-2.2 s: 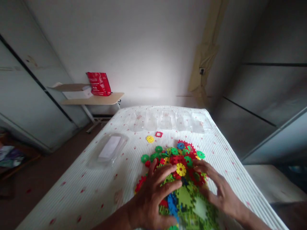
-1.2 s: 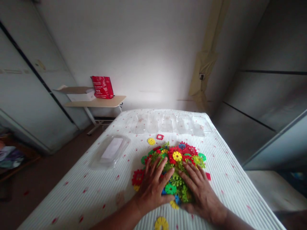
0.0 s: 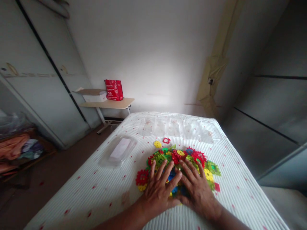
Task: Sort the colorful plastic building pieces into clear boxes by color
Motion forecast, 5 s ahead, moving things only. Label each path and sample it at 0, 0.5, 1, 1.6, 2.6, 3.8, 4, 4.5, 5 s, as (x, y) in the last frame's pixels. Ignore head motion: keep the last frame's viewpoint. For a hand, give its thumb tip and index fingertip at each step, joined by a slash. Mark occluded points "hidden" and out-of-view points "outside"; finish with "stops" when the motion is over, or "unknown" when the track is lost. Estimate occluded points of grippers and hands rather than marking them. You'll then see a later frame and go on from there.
pile of colorful plastic building pieces: (177, 174) (176, 179) (175, 173) (174, 177) (180, 188) (174, 180) (174, 179) (172, 181) (173, 182)
left hand: (179, 200)/(182, 176) (169, 148)/(171, 143) (170, 147)/(171, 144) (169, 153)/(172, 151) (132, 220)/(148, 187) (177, 186)/(175, 158) (166, 169)/(168, 151) (155, 159)/(157, 156) (156, 161)/(159, 156)
right hand: (180, 197)/(175, 173) (208, 158)/(205, 150) (198, 156)/(193, 150) (197, 162)/(192, 154) (207, 152)/(203, 153) (185, 208)/(179, 175) (180, 198)/(176, 169) (181, 163)/(181, 152) (183, 166)/(182, 152)

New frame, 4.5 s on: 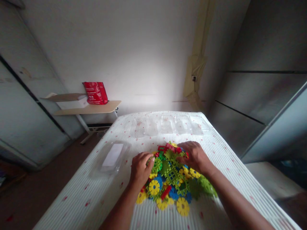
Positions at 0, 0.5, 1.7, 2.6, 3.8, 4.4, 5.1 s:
small bunch of lime green plastic pieces: hidden (181, 154) (193, 139) (206, 151) (211, 127) (199, 128) (196, 131)
left hand: (152, 159)/(154, 156) (154, 160)/(156, 155) (152, 160)/(154, 158) (141, 155)/(143, 152) stops
right hand: (178, 157)/(177, 147) (181, 160)/(178, 147) (191, 144)/(191, 133) (204, 154)/(203, 147) (208, 130)/(211, 126) (194, 129)/(197, 129) unknown

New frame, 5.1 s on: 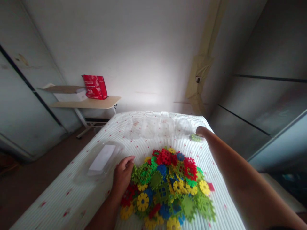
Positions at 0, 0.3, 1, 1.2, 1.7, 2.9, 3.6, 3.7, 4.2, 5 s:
small bunch of red plastic pieces: hidden hidden hidden hidden (165, 158) (165, 158) (167, 157) (168, 157) (169, 157) (169, 163)
left hand: (133, 161)/(135, 158) (134, 161)/(135, 158) (147, 168)/(152, 163) (151, 177)/(157, 170) (141, 163)/(144, 161) stops

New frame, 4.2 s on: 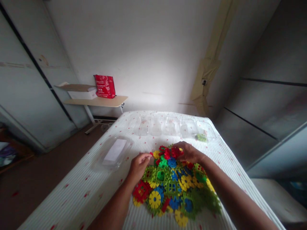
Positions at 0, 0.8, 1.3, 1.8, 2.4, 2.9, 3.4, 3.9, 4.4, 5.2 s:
small bunch of red plastic pieces: (177, 153) (177, 158) (177, 159) (172, 158) (168, 161) (164, 158) (141, 123) (142, 126) (145, 130) (145, 130)
left hand: (150, 157)/(152, 156) (151, 157)/(152, 156) (150, 157)/(152, 156) (158, 165)/(160, 160) (165, 171)/(166, 154) (164, 165)/(163, 152) (143, 125)/(139, 120) (144, 126)/(138, 121) (149, 142)/(151, 137) (147, 157)/(149, 154)
right hand: (178, 159)/(172, 148) (178, 166)/(172, 153) (179, 166)/(171, 154) (175, 167)/(171, 145) (172, 172)/(168, 145) (175, 167)/(172, 144) (181, 155)/(176, 145) (184, 152)/(179, 143) (200, 143)/(196, 137) (200, 163)/(193, 159)

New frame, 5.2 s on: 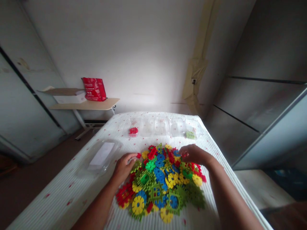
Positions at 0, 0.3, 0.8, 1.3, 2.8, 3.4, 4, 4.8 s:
lime green toothed plastic pieces: hidden hidden (197, 196) (197, 196) (199, 194) (198, 190) (169, 178) (137, 167)
right hand: (186, 160)/(180, 157) (179, 165)/(175, 160) (198, 155)/(194, 152) (182, 166)/(182, 159) (204, 204)/(196, 181) (201, 197)/(197, 183) (172, 186)/(166, 165) (151, 190)/(141, 178)

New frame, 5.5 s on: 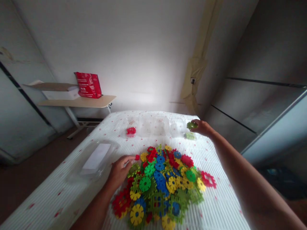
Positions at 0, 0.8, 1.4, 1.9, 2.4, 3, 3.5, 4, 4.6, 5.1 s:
lime green lattice plastic piece: hidden hidden (195, 196) (195, 192) (197, 187) (171, 169) (166, 167) (175, 163) (181, 167) (197, 126)
right hand: (191, 130)/(190, 124) (191, 127)/(189, 122) (199, 184)/(194, 183) (199, 197)/(186, 180) (197, 191)/(190, 169) (172, 177)/(165, 161) (170, 176)/(163, 162) (179, 168)/(172, 154) (187, 173)/(180, 160) (197, 132)/(198, 126)

